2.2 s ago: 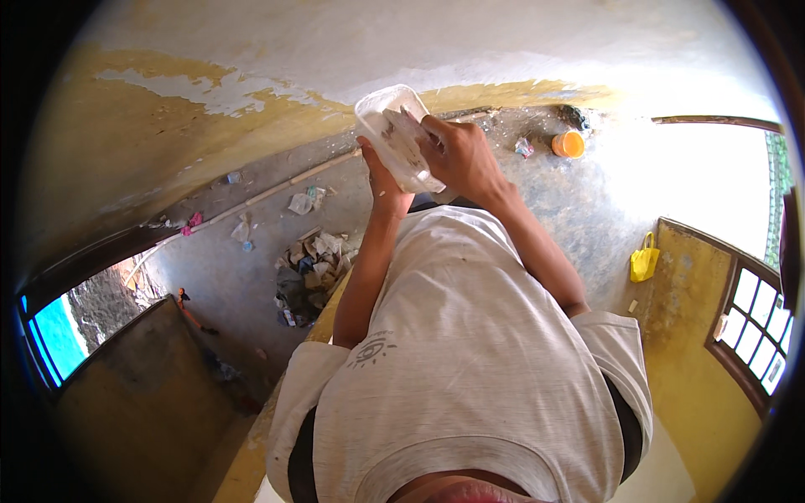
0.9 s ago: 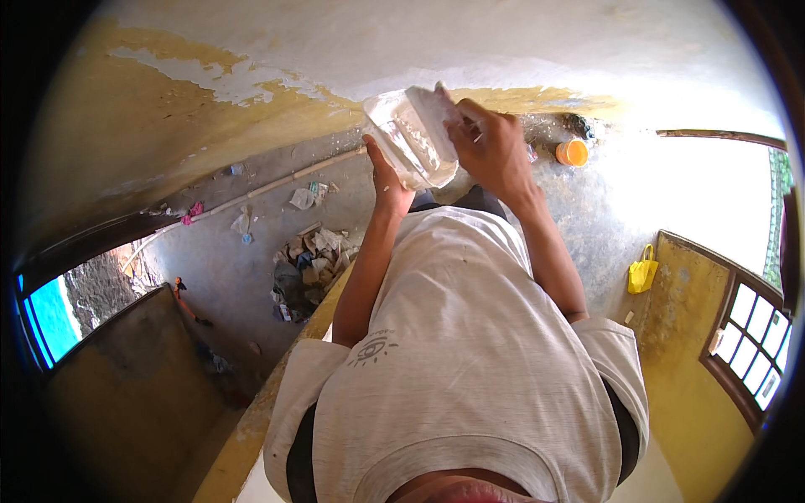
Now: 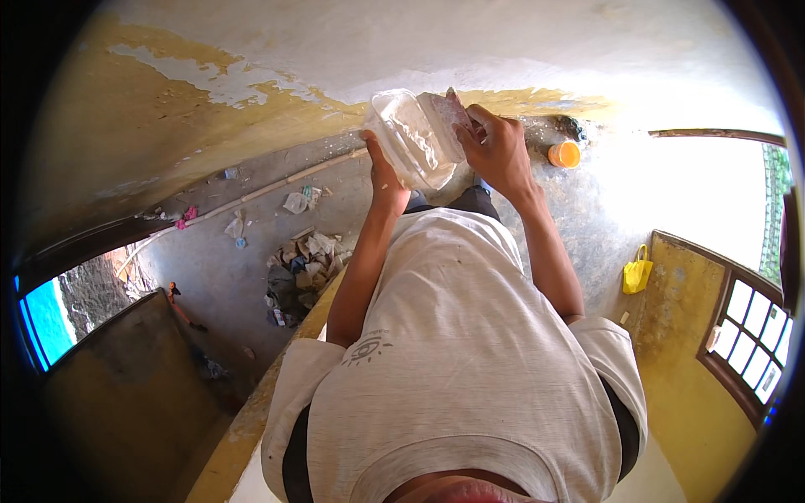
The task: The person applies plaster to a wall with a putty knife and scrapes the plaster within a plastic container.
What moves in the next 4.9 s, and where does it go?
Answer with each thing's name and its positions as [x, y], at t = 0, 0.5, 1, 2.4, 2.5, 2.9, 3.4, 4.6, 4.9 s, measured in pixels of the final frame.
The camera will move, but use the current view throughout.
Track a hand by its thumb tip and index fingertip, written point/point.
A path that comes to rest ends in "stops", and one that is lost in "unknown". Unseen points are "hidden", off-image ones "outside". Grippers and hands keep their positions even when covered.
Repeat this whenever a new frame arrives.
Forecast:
clear plastic plaster container: [411, 140] [412, 144] [410, 144] [422, 145] [425, 145] [427, 150] [428, 153] [439, 127] [483, 102]
flat reddish putty knife: [445, 123] [441, 125] [460, 102] [454, 136] [459, 136] [464, 130] [455, 142] [480, 109] [534, 90]
left hand: [363, 135]/[392, 120] [369, 135]/[397, 120] [364, 136]/[396, 121] [376, 129]/[411, 118] [379, 127]/[414, 117] [389, 132]/[423, 122] [388, 136]/[419, 126] [395, 111]/[429, 104] [439, 82]/[475, 81]
right hand: [461, 128]/[467, 118] [456, 127]/[462, 121] [478, 105]/[482, 105] [472, 140]/[475, 140] [476, 140]/[478, 139] [482, 134]/[489, 139] [466, 146]/[478, 151] [496, 115]/[491, 109] [556, 99]/[547, 92]

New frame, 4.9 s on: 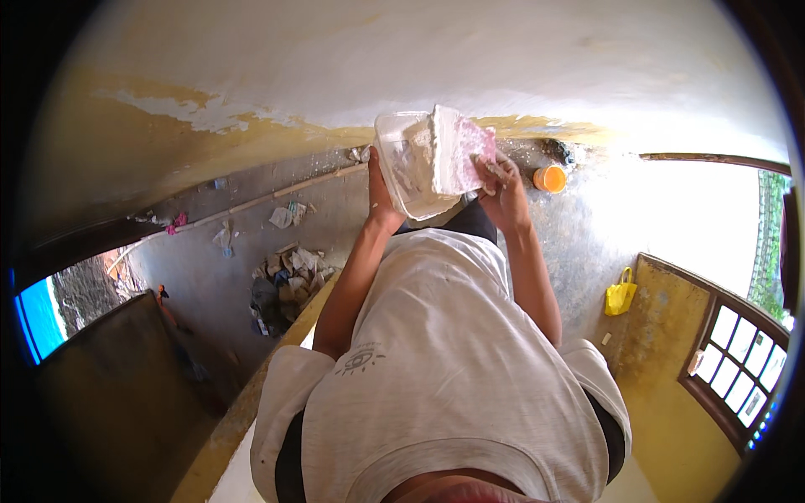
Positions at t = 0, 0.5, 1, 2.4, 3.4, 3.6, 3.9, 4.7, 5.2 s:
clear plastic plaster container: [415, 163] [523, 144] [555, 145] [314, 362] [170, 279] [157, 286] [153, 293] stops
flat reddish putty knife: [462, 152] [570, 143] [599, 144] [306, 364] hidden hidden hidden hidden hidden
left hand: [368, 148]/[411, 139] [499, 123]/[527, 118] [537, 129]/[554, 119] [291, 378]/[293, 350] [153, 295]/[158, 264] [142, 296]/[147, 269] [136, 302]/[142, 275] stops
right hand: [485, 161]/[477, 153] [585, 159]/[575, 143] [614, 157]/[605, 145] [344, 374]/[329, 360] unknown

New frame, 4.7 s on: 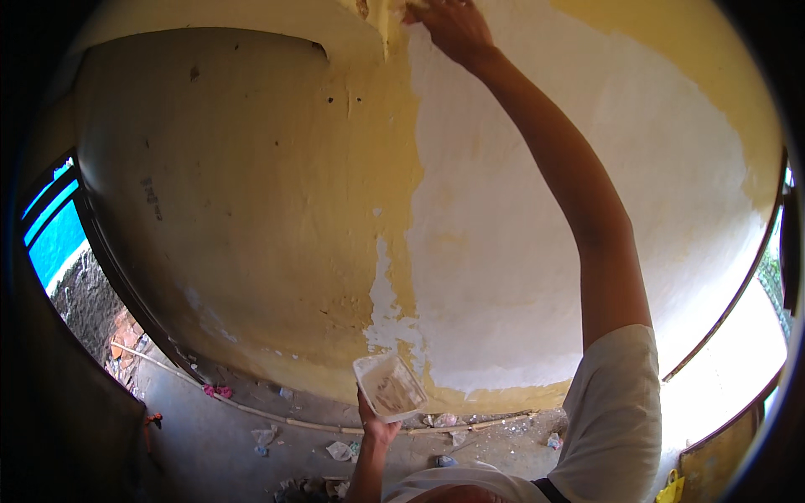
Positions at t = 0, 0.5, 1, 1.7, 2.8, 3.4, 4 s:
clear plastic plaster container: [390, 386] [384, 388] [399, 398] [393, 401] [404, 398] [388, 400] [381, 404]
flat reddish putty knife: [418, 11] [426, 80] [434, 45] [417, 3] [549, 48] [465, 79] [428, 121]
left hand: [360, 386]/[385, 372] [354, 389]/[376, 374] [368, 396]/[391, 382] [362, 401]/[385, 387] [376, 397]/[397, 383] [360, 401]/[381, 386] [354, 405]/[375, 390]
right hand: [433, 24]/[414, 9] [443, 88]/[418, 75] [444, 62]/[421, 47] [419, 20]/[406, 10] [563, 60]/[548, 47] [484, 95]/[458, 73] [431, 145]/[419, 125]

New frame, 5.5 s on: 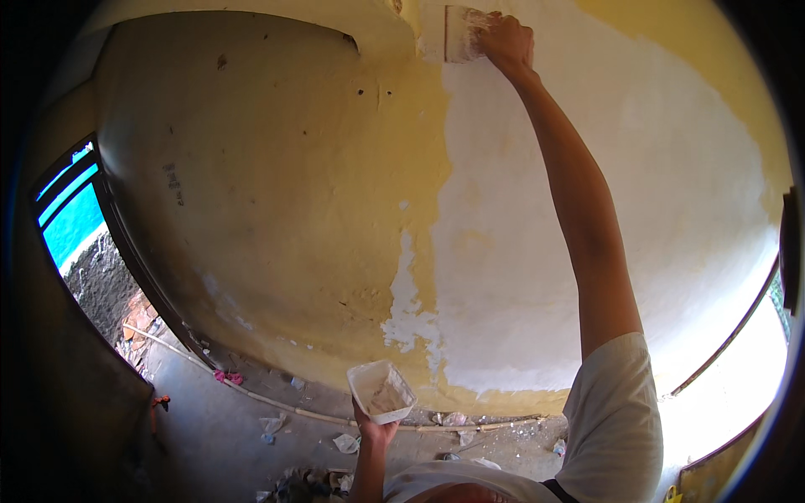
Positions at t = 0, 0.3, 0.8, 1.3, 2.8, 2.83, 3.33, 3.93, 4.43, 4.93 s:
flat reddish putty knife: [468, 34] [496, 11] [446, 52] [457, 55] [444, 74] [445, 84] [454, 30] [456, 89] [435, 132] [461, 162]
right hand: [478, 28]/[497, 29] outside [450, 71]/[436, 58] [476, 74]/[450, 53] [452, 91]/[438, 74] [453, 99]/[438, 82] [478, 45]/[446, 31] [463, 109]/[439, 94] [457, 153]/[429, 149] [481, 172]/[454, 165]

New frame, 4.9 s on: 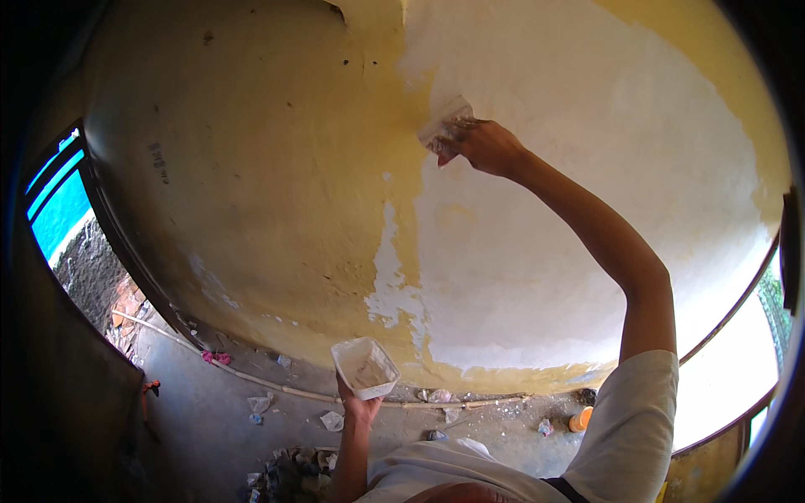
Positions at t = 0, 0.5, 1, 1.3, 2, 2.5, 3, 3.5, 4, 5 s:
clear plastic plaster container: [365, 367] [368, 368] [370, 379] [373, 375] [405, 381] [410, 385] [413, 378] [407, 372] [377, 368] [373, 370]
flat reddish putty knife: [447, 128] [445, 170] [444, 208] [424, 315] [424, 379] [426, 384] [444, 370] [469, 315] [461, 45] [450, 75]
left hand: [339, 367]/[360, 352] [340, 367]/[361, 354] [344, 380]/[363, 364] [343, 377]/[363, 358] [375, 373]/[406, 364] [387, 374]/[410, 370] [383, 371]/[410, 365] [377, 367]/[399, 356] [346, 368]/[370, 355] [343, 371]/[367, 358]
right hand: [467, 139]/[439, 132] outside [450, 225]/[435, 209] [440, 302]/[432, 302] [435, 374]/[440, 377] [434, 380]/[436, 382] [456, 369]/[450, 364] [490, 325]/[481, 312] [489, 62]/[457, 47] [456, 102]/[435, 79]

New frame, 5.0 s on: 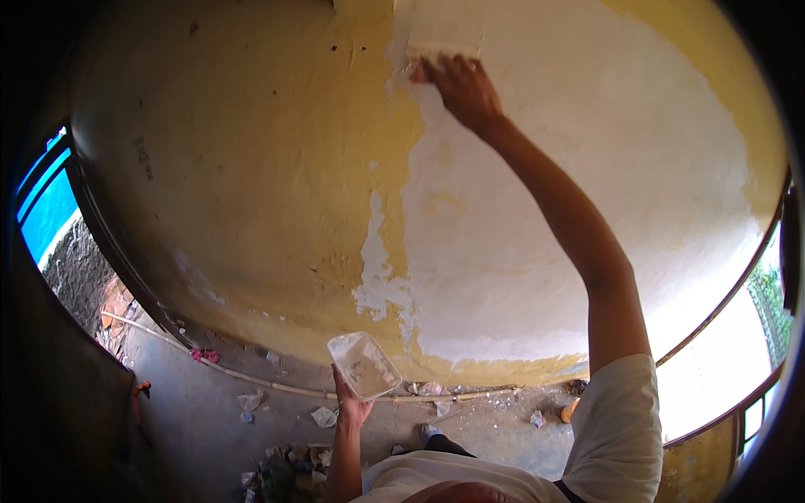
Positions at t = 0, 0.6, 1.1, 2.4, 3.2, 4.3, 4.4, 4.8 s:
clear plastic plaster container: [364, 366] [358, 371] [357, 368] [359, 364] [361, 365] [394, 381] stops
flat reddish putty knife: [440, 58] [432, 123] hidden [421, 148] [478, 16] [415, 368] [410, 373] [406, 379]
left hand: [332, 368]/[356, 353] [327, 370]/[352, 355] [326, 368]/[349, 355] [328, 364]/[351, 351] [329, 366]/[350, 352] [361, 371]/[388, 363] [364, 370]/[391, 364] [363, 370]/[384, 368]
right hand: [446, 85]/[425, 62] [454, 129]/[428, 118] outside [427, 171]/[409, 153] [489, 34]/[475, 19] [419, 365]/[424, 366] [418, 371]/[421, 369] [413, 376]/[415, 368]

